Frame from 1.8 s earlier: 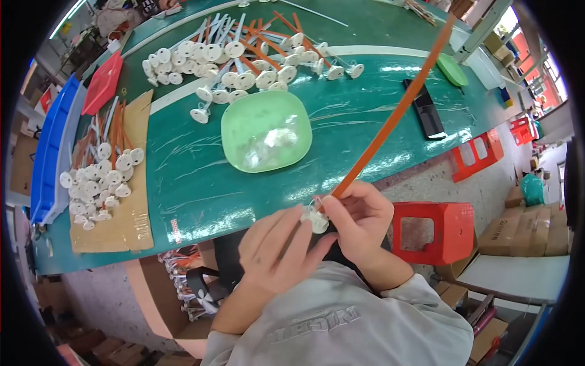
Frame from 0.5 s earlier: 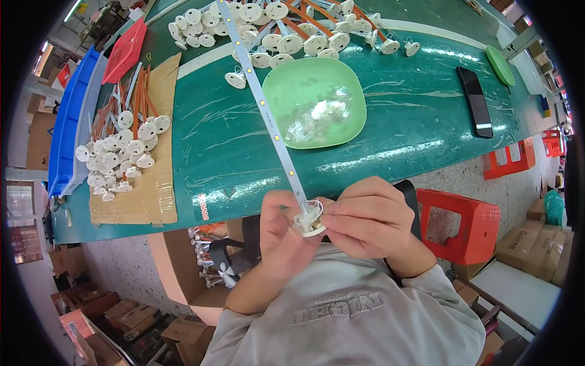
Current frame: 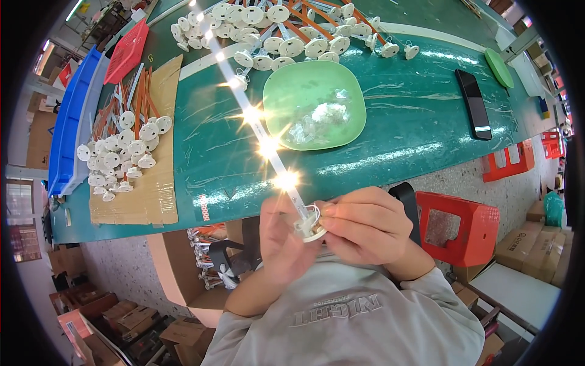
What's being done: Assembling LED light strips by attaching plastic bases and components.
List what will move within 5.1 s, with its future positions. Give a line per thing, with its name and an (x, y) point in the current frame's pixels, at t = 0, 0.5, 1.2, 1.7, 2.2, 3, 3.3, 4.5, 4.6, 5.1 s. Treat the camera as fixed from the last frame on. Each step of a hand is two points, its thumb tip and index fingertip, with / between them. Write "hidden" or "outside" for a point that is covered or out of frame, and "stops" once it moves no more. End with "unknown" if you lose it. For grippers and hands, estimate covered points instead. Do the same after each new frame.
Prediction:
LED strip with white round base: (263, 139) (275, 134) (409, 154) (398, 144) (165, 99) (194, 89) (198, 78) (201, 126) (199, 125) (188, 130)
small clear plastic tab: hidden hidden hidden hidden hidden hidden hidden (309, 225) (307, 225) (291, 227)
left hand: (291, 237)/(293, 200) (308, 250)/(299, 219) (332, 249)/(333, 223) (331, 243)/(328, 216) (237, 170)/(227, 135) (261, 187)/(250, 152) (264, 187)/(257, 154) (267, 285)/(282, 205) (261, 282)/(275, 205) (213, 276)/(244, 197)
right hand: (327, 220)/(338, 215) (342, 232)/(345, 227) (342, 230)/(337, 220) (349, 218)/(351, 211) (347, 122)/(342, 107) (295, 106)/(289, 95) (300, 106)/(296, 98) (310, 228)/(317, 221) (305, 232)/(315, 221) (303, 227)/(303, 220)

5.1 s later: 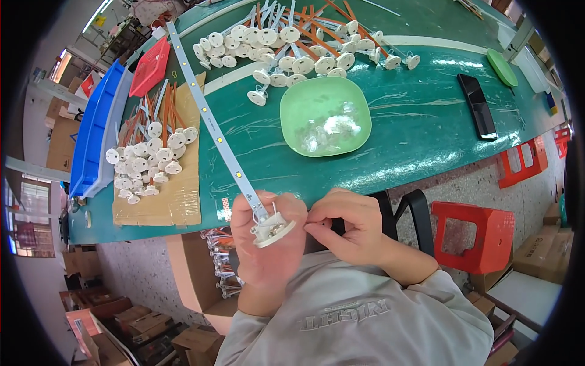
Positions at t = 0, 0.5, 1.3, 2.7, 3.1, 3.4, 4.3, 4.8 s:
LED strip with white round base: (218, 135) (212, 201) (230, 230) (111, 161) hidden hidden hidden hidden
LED strip with white round base: (369, 36) (369, 36) (369, 36) (369, 36) (370, 37) (392, 55) (284, 147) (280, 141)
small clear plastic tab: (304, 225) (315, 237) (316, 237) hidden hidden hidden hidden hidden
left hand: (232, 257)/(263, 193) (284, 265)/(264, 203) (309, 274)/(275, 201) (114, 181)/(110, 178) (113, 181)/(105, 177) (167, 225)/(161, 214) (334, 253)/(325, 222) (333, 243)/(316, 204)
right hand: (315, 226)/(315, 218) (331, 233)/(334, 234) (327, 233)/(328, 230) (399, 139)/(401, 138) (399, 73)/(397, 61) (402, 106)/(413, 94) (352, 234)/(356, 230) (347, 222)/(352, 216)

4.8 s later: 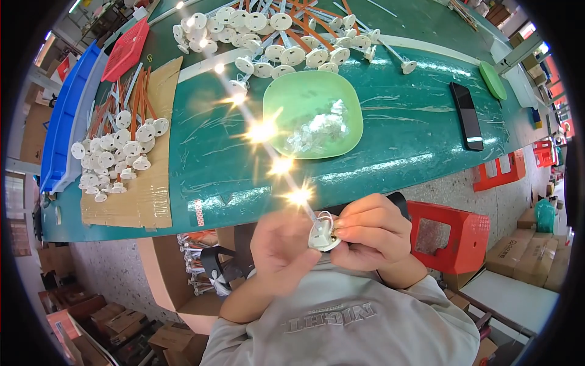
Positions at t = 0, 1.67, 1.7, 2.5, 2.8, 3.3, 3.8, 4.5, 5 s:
LED strip with white round base: (265, 142) (219, 100) (219, 102) (198, 227) (199, 232) (209, 229) (208, 225) (215, 232) (93, 163)
left hand: (318, 255)/(302, 215) (276, 210)/(263, 178) (276, 210)/(263, 177) (273, 260)/(241, 203) (285, 252)/(249, 204) (292, 256)/(258, 211) (284, 267)/(258, 219) (297, 249)/(267, 217) (122, 177)/(109, 159)
right hand: (335, 234)/(342, 229) (320, 98)/(311, 95) (321, 98)/(312, 94) (295, 239)/(299, 234) (304, 238)/(306, 237) (305, 236)/(304, 232) (301, 243)/(294, 239) (302, 233)/(304, 230) (375, 183)/(369, 182)

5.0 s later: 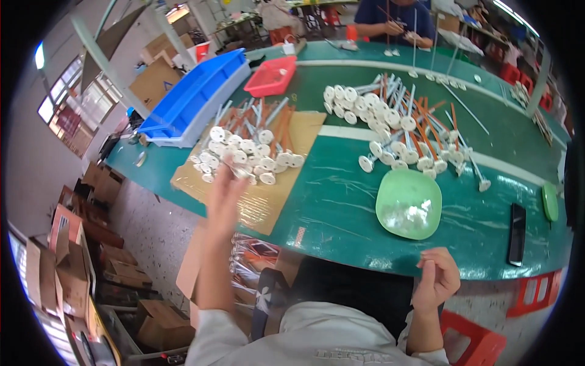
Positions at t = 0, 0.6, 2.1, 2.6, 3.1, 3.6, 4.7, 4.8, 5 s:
LED strip with white round base: (219, 151) (199, 129) hidden hidden hidden hidden hidden hidden hidden
LED strip with white round base: (471, 157) (458, 143) (445, 214) (351, 203) (362, 216) (334, 212) (266, 215) (266, 242) (270, 259)
small clear plastic tab: hidden hidden hidden hidden hidden hidden (379, 261) (367, 277) (368, 288)
left hand: (247, 177)/(239, 158) (189, 152)/(189, 150) (404, 304)/(421, 280) (379, 289)/(384, 267) (373, 292)/(378, 274) (354, 308)/(361, 283) (348, 269)/(341, 223) (351, 291)/(347, 244) (355, 312)/(352, 264)
right hand: (432, 259)/(429, 257) (484, 188)/(486, 187) (429, 282)/(433, 276) (390, 288)/(401, 279) (393, 282)/(396, 278) (376, 294)/(380, 289) (390, 263)/(392, 261) (374, 281)/(379, 278) (371, 292)/(379, 288)

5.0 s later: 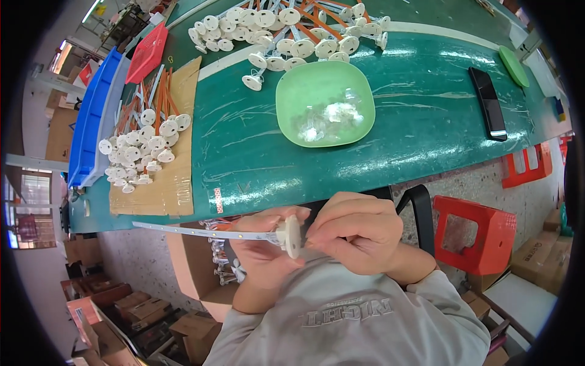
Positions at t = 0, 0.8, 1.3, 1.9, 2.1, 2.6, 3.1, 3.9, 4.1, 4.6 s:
LED strip with white round base: (215, 234) (219, 233) (226, 233) (209, 231) (211, 230) (99, 245) (109, 150) hidden hidden hidden
LED strip with white round base: (290, 0) (290, 0) (290, 0) (290, 0) (290, 0) (290, 0) (290, 0) outside (268, 30) (282, 137)
small clear plastic tab: (305, 241) (311, 262) (308, 261) hidden hidden hidden hidden hidden hidden hidden
left hand: (303, 275)/(269, 218) (309, 299)/(292, 241) (309, 291)/(292, 238) (302, 288)/(298, 247) (298, 288)/(288, 246) (157, 232)/(139, 220) (111, 171)/(110, 169) (264, 192)/(262, 190) (298, 209)/(290, 176) (317, 257)/(324, 222)
right hand: (314, 242)/(318, 237) (323, 264)/(322, 259) (321, 256)/(317, 258) (322, 264)/(308, 261) (321, 266)/(306, 266) (303, 274)/(310, 256) (372, 128)/(378, 122) (307, 29)/(298, 14) (330, 138)/(325, 125) (341, 239)/(342, 238)

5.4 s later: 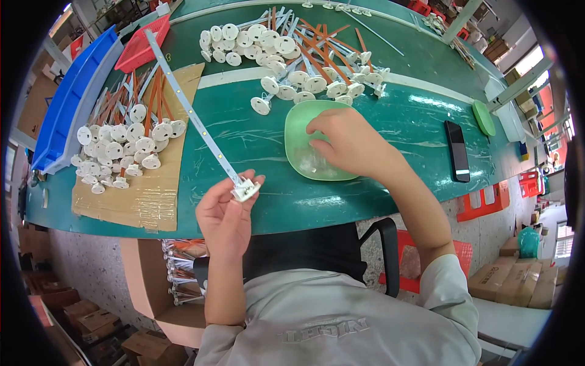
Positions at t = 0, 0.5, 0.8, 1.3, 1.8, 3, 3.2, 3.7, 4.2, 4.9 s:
LED strip with white round base: (197, 121) (199, 117) (205, 119) (165, 155) (216, 267) (253, 254) (255, 266) (260, 268) (262, 259) (64, 169)
small clear plastic tab: hidden hidden hidden (344, 152) (341, 206) (324, 277) (328, 283) (331, 276) (331, 272) hidden
left hand: (234, 199)/(236, 174) (257, 205)/(248, 178) (261, 212)/(251, 185) (274, 233)/(244, 193) (307, 273)/(274, 241) (318, 296)/(293, 259) (324, 306)/(302, 269) (329, 295)/(290, 252) (330, 289)/(287, 233) (116, 183)/(93, 153)
right hand: (323, 144)/(318, 134) (333, 144)/(324, 139) (346, 146)/(341, 141) (355, 153)/(354, 148) (349, 205)/(350, 199) (332, 279)/(333, 276) (333, 284)/(336, 278) (336, 275)/(342, 272) (337, 272)/(342, 270) (344, 204)/(346, 199)

